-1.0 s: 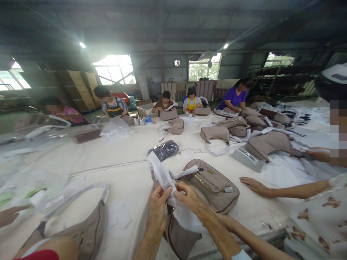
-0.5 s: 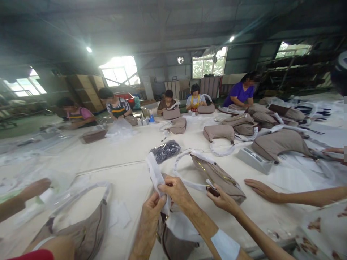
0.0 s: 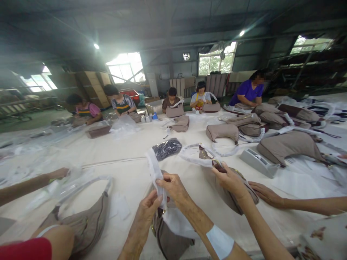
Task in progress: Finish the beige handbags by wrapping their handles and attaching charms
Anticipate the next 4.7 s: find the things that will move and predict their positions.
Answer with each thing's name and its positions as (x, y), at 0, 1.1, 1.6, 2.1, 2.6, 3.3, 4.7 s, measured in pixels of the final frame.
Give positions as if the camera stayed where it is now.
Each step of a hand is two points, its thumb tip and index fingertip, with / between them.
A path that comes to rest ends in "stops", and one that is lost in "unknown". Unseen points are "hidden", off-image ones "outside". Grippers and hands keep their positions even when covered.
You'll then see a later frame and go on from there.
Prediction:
beige handbag: (172, 237) (155, 241) (155, 239) (151, 232) (150, 222) (151, 224) (141, 216)
white handle wrapping strip: (162, 191) (149, 194) (146, 196) (141, 202) (138, 218) (129, 226) (132, 186)
left hand: (163, 194)/(167, 187) (146, 198)/(148, 194) (143, 201)/(147, 197) (138, 210)/(139, 211) (132, 217)/(135, 217) (129, 210)/(133, 218) (128, 206)/(137, 188)

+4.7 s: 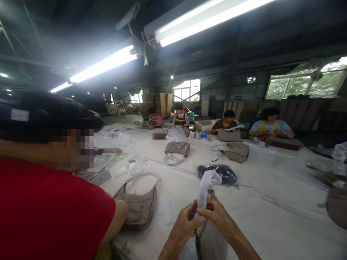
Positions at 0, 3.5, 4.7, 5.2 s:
beige handbag: (211, 237) (196, 144) hidden hidden
white handle wrapping strip: (203, 199) (183, 142) hidden hidden
white handle wrapping strip: hidden hidden (225, 234) (242, 242)
right hand: (197, 208)/(194, 203) (189, 149)/(191, 145) (220, 191)/(218, 188) (236, 197)/(233, 195)

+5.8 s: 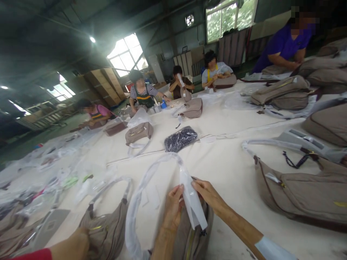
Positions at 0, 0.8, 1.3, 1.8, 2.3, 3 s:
beige handbag: (187, 231) (187, 230) (184, 233) (183, 243) (186, 242) (181, 239)
left hand: (183, 185)/(187, 185) (187, 190)/(192, 194) (185, 192)/(188, 194) (190, 195)/(191, 192) (190, 195)/(193, 191) (190, 196)/(188, 197)
right hand: (193, 183)/(192, 192) (190, 186)/(188, 188) (189, 188)/(188, 188) (188, 189)/(188, 188) (191, 188)/(190, 190) (188, 191)/(191, 192)

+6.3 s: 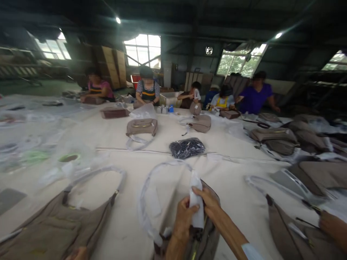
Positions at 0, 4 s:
beige handbag: (190, 227) (207, 251)
white handle wrapping strip: (196, 201) (214, 210)
left hand: (193, 198)/(192, 197) (212, 208)/(209, 207)

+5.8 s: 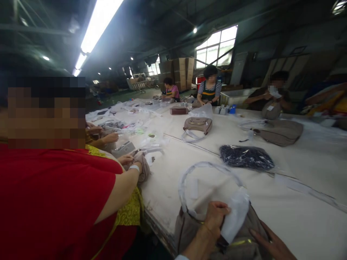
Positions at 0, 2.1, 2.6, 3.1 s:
right hand: (248, 223)/(249, 213) (116, 149)/(117, 150) unknown

